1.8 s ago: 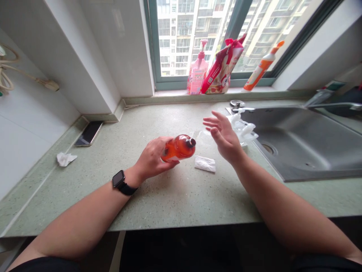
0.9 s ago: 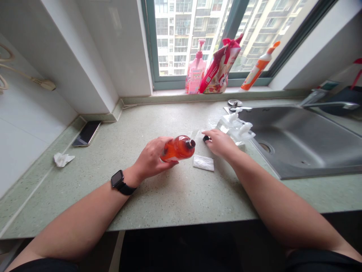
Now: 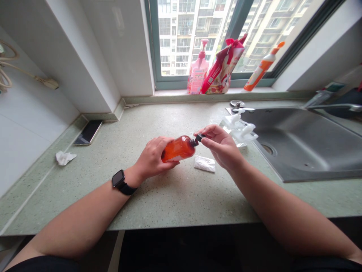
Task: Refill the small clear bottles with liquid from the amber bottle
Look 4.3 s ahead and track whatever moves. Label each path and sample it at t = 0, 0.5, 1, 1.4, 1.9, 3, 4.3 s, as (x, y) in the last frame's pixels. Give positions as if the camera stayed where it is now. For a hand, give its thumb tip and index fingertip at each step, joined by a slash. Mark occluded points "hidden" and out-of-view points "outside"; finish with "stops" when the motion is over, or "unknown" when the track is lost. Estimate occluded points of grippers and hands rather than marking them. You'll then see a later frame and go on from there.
amber bottle: (178, 149) (178, 149) (178, 149) (178, 149) (177, 149) (178, 150) (214, 120)
black bottle cap: (200, 138) (195, 140) (195, 141) (195, 141) (194, 141) (196, 143) (236, 106)
right hand: (200, 141)/(204, 136) (196, 144)/(192, 136) (197, 145)/(191, 138) (203, 142)/(199, 148) (203, 143)/(195, 133) (198, 145)/(192, 141) (217, 127)/(230, 104)

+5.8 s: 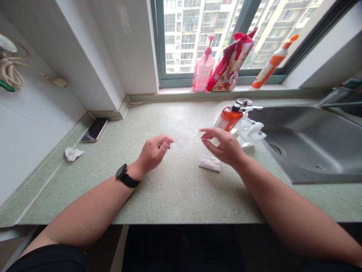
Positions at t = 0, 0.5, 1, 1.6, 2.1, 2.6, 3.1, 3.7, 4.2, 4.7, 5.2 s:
amber bottle: (227, 120) (227, 120) (227, 120) (227, 120) (227, 120) (225, 121) (196, 138) (180, 146) stops
black bottle cap: (236, 108) (236, 108) (236, 108) (236, 108) (236, 108) (234, 108) (206, 129) (196, 141) stops
left hand: (171, 140)/(173, 146) (179, 151)/(166, 159) (180, 154)/(168, 161) (179, 154)/(168, 161) (179, 154)/(169, 161) (179, 154)/(173, 160) (184, 161)/(180, 135) (182, 159)/(178, 137) (182, 157)/(179, 138) (180, 155)/(178, 136) (180, 155)/(178, 136)
right hand: (203, 140)/(198, 132) (195, 150)/(193, 152) (193, 153)/(190, 153) (193, 154)/(189, 155) (210, 131)/(211, 117) (223, 122)/(235, 105) (198, 146)/(206, 126) (198, 148)/(198, 136) (197, 147)/(194, 143) (199, 146)/(199, 130) (198, 147)/(196, 139)

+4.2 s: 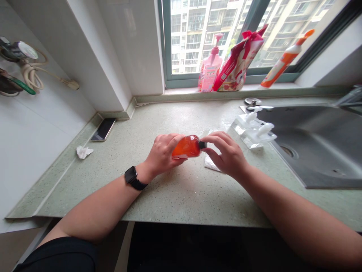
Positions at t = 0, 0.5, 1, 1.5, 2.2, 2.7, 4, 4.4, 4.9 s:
amber bottle: (186, 147) (185, 145) (185, 146) (185, 146) (185, 146) (185, 147) (152, 124) (151, 126) (156, 127)
black bottle cap: (203, 144) (202, 141) (202, 142) (203, 143) (203, 141) (204, 145) (220, 137) stops
left hand: (188, 157)/(185, 138) (186, 155)/(184, 136) (186, 155)/(184, 137) (186, 154)/(184, 137) (186, 156)/(184, 136) (185, 156)/(186, 138) (160, 132)/(148, 121) (159, 132)/(144, 117) (170, 140)/(162, 120)
right hand: (204, 148)/(200, 143) (205, 146)/(206, 131) (205, 148)/(203, 139) (202, 152)/(198, 144) (207, 145)/(204, 137) (202, 151)/(201, 149) (221, 141)/(216, 133) (221, 140)/(216, 133) (261, 117)/(277, 105)

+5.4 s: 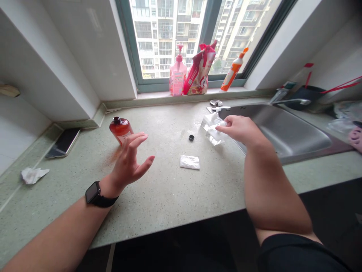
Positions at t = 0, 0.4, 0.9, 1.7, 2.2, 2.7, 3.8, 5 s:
small clear square bottle: (217, 136) (183, 142) (163, 157) (162, 155) (158, 152) (156, 150) (158, 152) (158, 153)
white pump dispenser head: (223, 125) (194, 135) (175, 150) (174, 151) (174, 146) (173, 141) (175, 145) (178, 144)
left hand: (152, 156)/(149, 138) (168, 168)/(160, 138) (172, 168)/(165, 148) (165, 163)/(162, 146) (163, 162)/(158, 144) (161, 159)/(155, 142) (165, 162)/(158, 144) (162, 162)/(158, 144)
right hand: (217, 129)/(226, 130) (186, 137)/(198, 138) (166, 156)/(178, 153) (167, 157)/(166, 137) (176, 154)/(169, 131) (176, 145)/(177, 124) (168, 151)/(172, 128) (178, 150)/(183, 143)

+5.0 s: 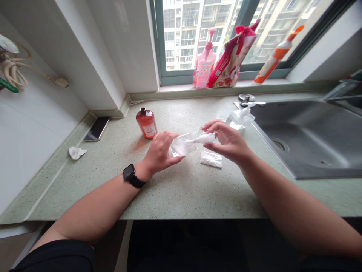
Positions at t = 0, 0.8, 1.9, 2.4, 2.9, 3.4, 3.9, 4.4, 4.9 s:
white pump dispenser head: (207, 138) (213, 134) (215, 133) (214, 136) (229, 124) (246, 112) (242, 115) (241, 113) (241, 117)
right hand: (202, 145)/(208, 138) (209, 140)/(213, 134) (211, 141)/(214, 132) (210, 143)/(216, 136) (224, 132)/(229, 124) (239, 114)/(241, 117) (233, 120)/(238, 113) (235, 119)/(235, 107) (234, 119)/(239, 117)

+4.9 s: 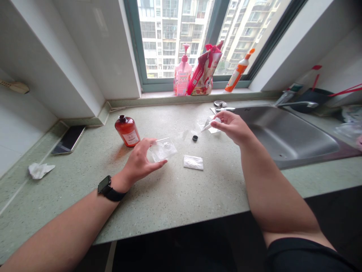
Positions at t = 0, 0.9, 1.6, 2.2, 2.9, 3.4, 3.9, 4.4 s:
small clear square bottle: (162, 150) (163, 150) (163, 150) (163, 150) (164, 149) (169, 150) (169, 149) (175, 141)
white pump dispenser head: (213, 122) (212, 127) (216, 136) (213, 139) (209, 140) stops
left hand: (165, 160)/(158, 144) (165, 160)/(159, 144) (166, 160)/(158, 144) (165, 160)/(158, 145) (166, 160)/(158, 143) (170, 165)/(162, 142) (169, 168)/(158, 137) (139, 136)/(117, 119)
right hand: (209, 124)/(214, 122) (207, 126)/(212, 126) (213, 140)/(211, 137) (212, 143)/(210, 140) (204, 130)/(205, 130) (175, 163)/(169, 140) (174, 162)/(170, 142) (177, 152)/(176, 135)

